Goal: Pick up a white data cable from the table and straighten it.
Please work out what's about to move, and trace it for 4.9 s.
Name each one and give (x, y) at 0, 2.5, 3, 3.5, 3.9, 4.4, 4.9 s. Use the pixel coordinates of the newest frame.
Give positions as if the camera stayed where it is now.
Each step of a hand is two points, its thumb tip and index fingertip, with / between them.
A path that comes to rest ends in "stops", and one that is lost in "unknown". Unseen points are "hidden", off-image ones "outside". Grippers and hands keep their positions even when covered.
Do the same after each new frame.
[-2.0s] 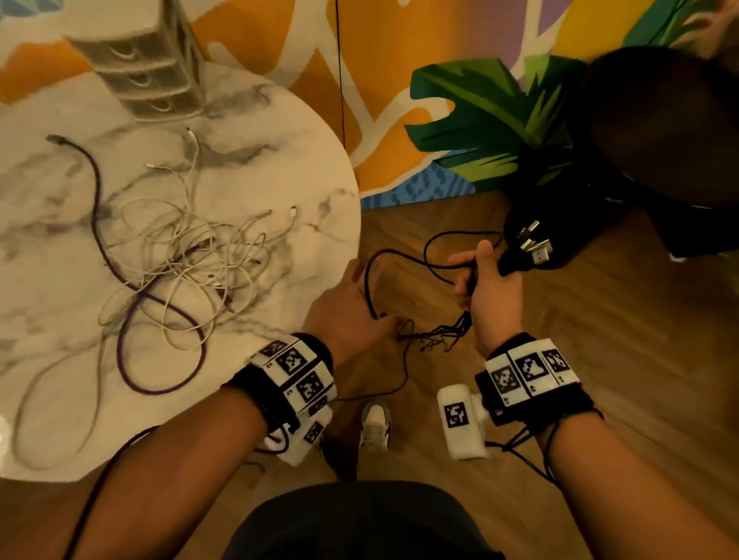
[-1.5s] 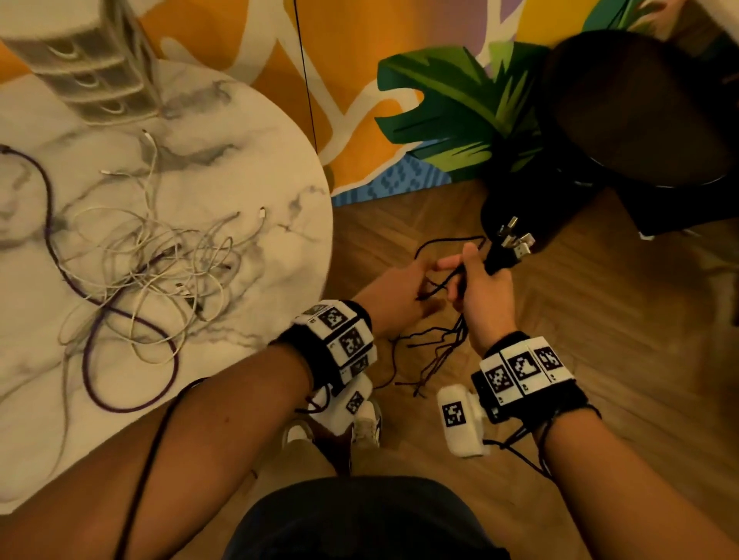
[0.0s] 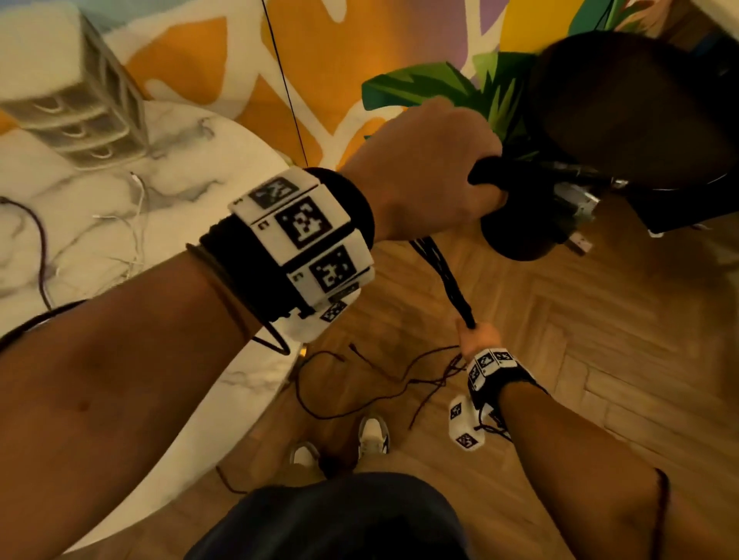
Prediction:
bundle of black cables: (445, 271) hidden (295, 320) (219, 347) (179, 352) (164, 349) (147, 352)
white data cable: hidden hidden hidden (146, 370) (90, 340) (122, 394) (81, 315)
tangle of white cables: (121, 248) (121, 248) (121, 248) (121, 248) outside (14, 374) (34, 355)
left hand: (503, 181)/(470, 195) (379, 290)/(375, 288) (192, 365)/(182, 370) (152, 413)/(150, 415) (65, 396)/(65, 403) (89, 365)/(117, 376) (5, 271)/(35, 275)

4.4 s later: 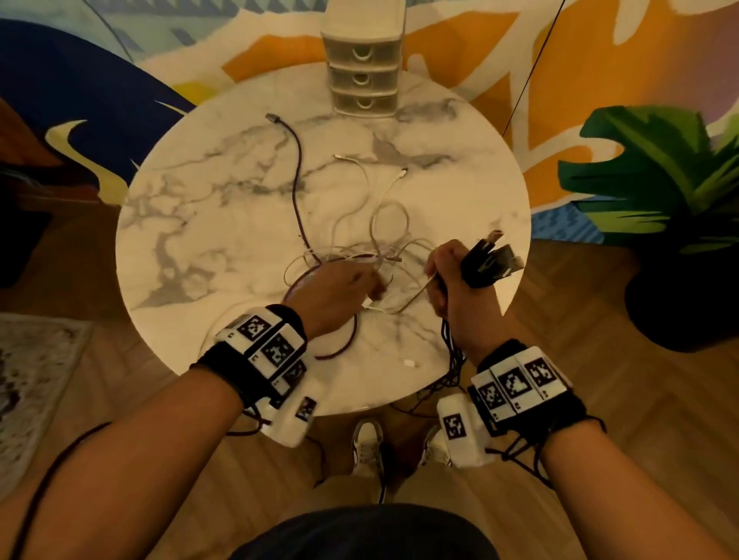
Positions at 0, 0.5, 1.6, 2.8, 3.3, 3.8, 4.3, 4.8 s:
bundle of black cables: (468, 283) (428, 280) (452, 237) (463, 241) (443, 262) (459, 300) (471, 294) (427, 238)
white data cable: (398, 306) (394, 229) (422, 268) (387, 189) (371, 214) (379, 241) (359, 285) (362, 309)
tangle of white cables: (364, 254) (356, 247) (361, 232) (366, 216) (358, 202) (367, 213) (352, 221) (346, 206)
left hand: (374, 271)/(382, 289) (363, 173)/(375, 184) (418, 274)/(439, 278) (369, 125)/(384, 131) (342, 148)/(343, 138) (343, 161)/(347, 152) (325, 174)/(340, 197) (335, 226)/(315, 225)
right hand: (438, 247)/(430, 272) (388, 277)/(385, 295) (423, 230)/(416, 267) (419, 244)/(434, 268) (411, 269)/(426, 283) (432, 299)/(446, 322) (449, 292)/(452, 320) (403, 236)/(396, 270)

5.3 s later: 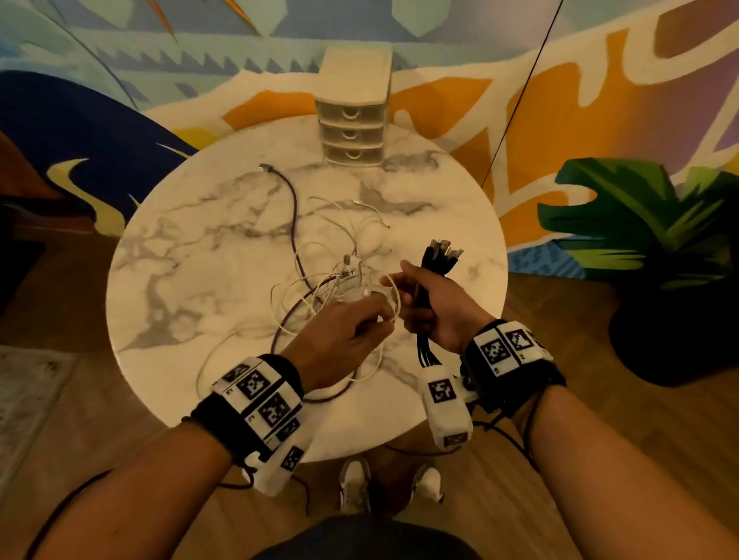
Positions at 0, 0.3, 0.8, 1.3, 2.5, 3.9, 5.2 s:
bundle of black cables: (426, 294) (455, 283) (484, 292) (529, 330) (547, 355) (560, 379) (549, 350)
white data cable: (393, 306) (407, 340) (442, 325) (486, 361) (502, 381) (524, 381) (455, 264)
left hand: (391, 318)/(390, 323) (354, 294)/(346, 265) (434, 233)/(442, 254) (499, 284)/(511, 274) (490, 390)/(486, 371) (368, 284)/(358, 309) (307, 247)/(305, 252)
right hand: (401, 261)/(384, 285) (425, 272)/(438, 294) (445, 290)/(449, 312) (487, 318)/(488, 344) (575, 287)/(540, 330) (612, 298)/(545, 310) (607, 265)/(568, 288)

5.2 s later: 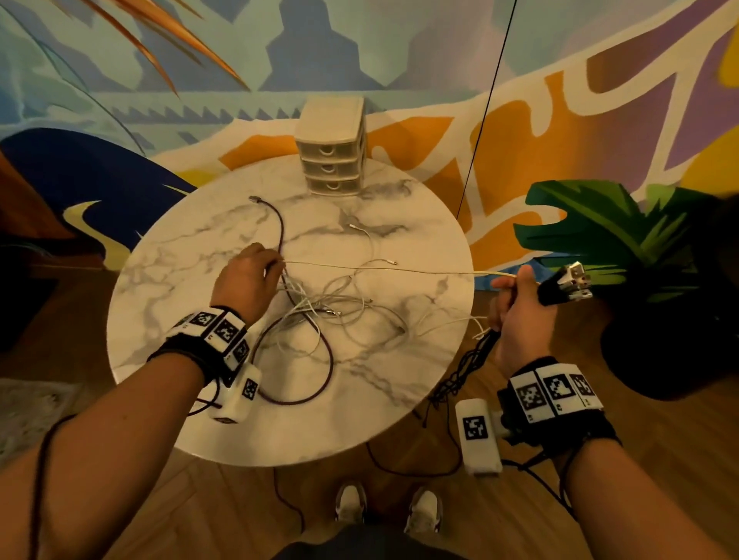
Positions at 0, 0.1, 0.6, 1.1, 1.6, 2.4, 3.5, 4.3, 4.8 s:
bundle of black cables: (487, 342) (488, 341) (550, 377) (671, 437) (724, 429) (640, 337) (672, 314) (573, 383) (539, 361)
white data cable: (404, 270) (405, 269) (491, 353) (578, 359) (594, 435) outside (698, 280) hidden hidden
left hand: (279, 262)/(278, 267) (277, 262)/(277, 270) (421, 419)/(423, 381) (531, 318)/(533, 331) (641, 429)/(663, 391) outside (666, 348)/(669, 353) (683, 326)/(654, 290) (613, 342)/(605, 331)
right hand: (529, 264)/(497, 286) (527, 264)/(496, 285) (556, 293)/(538, 328) (701, 340)/(660, 382) outside/(718, 392) (606, 386)/(611, 409) (671, 338)/(629, 317) (556, 341)/(545, 324) unknown

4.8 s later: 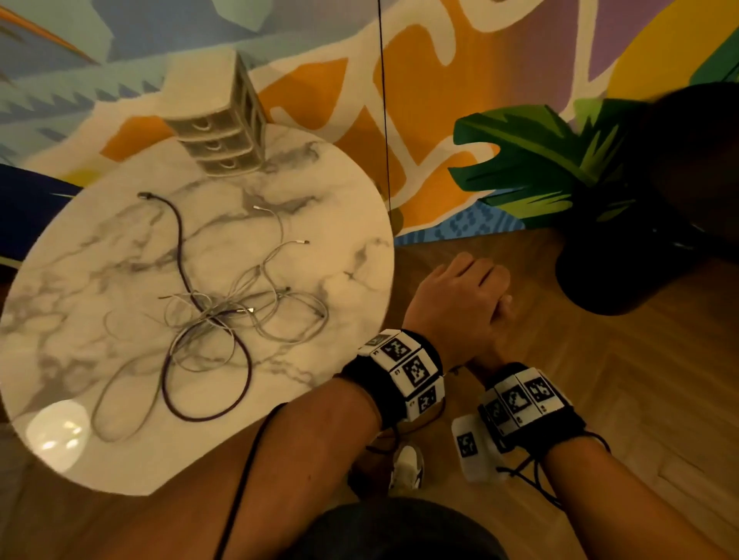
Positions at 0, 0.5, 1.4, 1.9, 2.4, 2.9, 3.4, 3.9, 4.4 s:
bundle of black cables: (438, 333) (413, 316) (314, 335) (337, 339) (341, 328) (339, 329) (344, 321) (324, 270) (270, 282)
white data cable: (144, 364) (144, 364) (291, 288) (298, 334) (290, 319) (294, 313) (320, 310) (296, 290) (278, 285)
tangle of white cables: (231, 309) (231, 309) (185, 305) (131, 350) (93, 335) stops
left hand: (502, 302)/(496, 290) (346, 318)/(341, 292) (188, 326)/(192, 311) (196, 361)/(208, 358) (193, 400)/(197, 362) (298, 384)/(311, 366) (259, 323)/(264, 335) (199, 274)/(221, 276) (229, 276)/(230, 272)

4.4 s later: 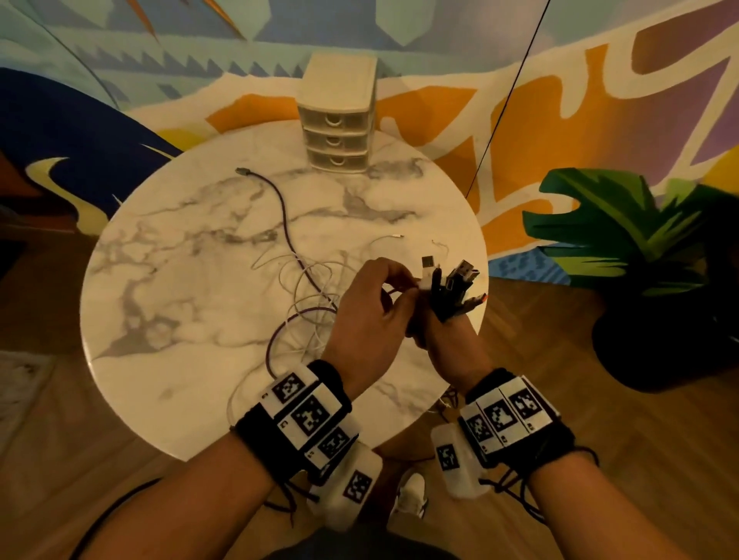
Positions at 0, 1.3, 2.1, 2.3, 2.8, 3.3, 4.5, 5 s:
bundle of black cables: (448, 298) (486, 338) (397, 335) (413, 333) (430, 347) (432, 357) (413, 355) (448, 362)
white data cable: (404, 294) (391, 323) (355, 338) (350, 350) (329, 314) (334, 327) (322, 310) (339, 297)
tangle of white cables: (309, 300) (324, 277) (310, 294) (308, 304) (232, 271) stops
left hand: (413, 283)/(414, 279) (339, 312)/(343, 315) (352, 346)/(360, 338) (331, 369)/(333, 364) (273, 317)/(270, 295) (271, 331)/(275, 331) (251, 295)/(255, 292) (250, 294)/(255, 320)
right hand: (413, 287)/(408, 317) (508, 270)/(499, 321) (365, 325)/(353, 355) (386, 320)/(364, 328) (430, 305)/(395, 311) (448, 311)/(406, 321) (413, 316)/(378, 338) (472, 311)/(431, 328)

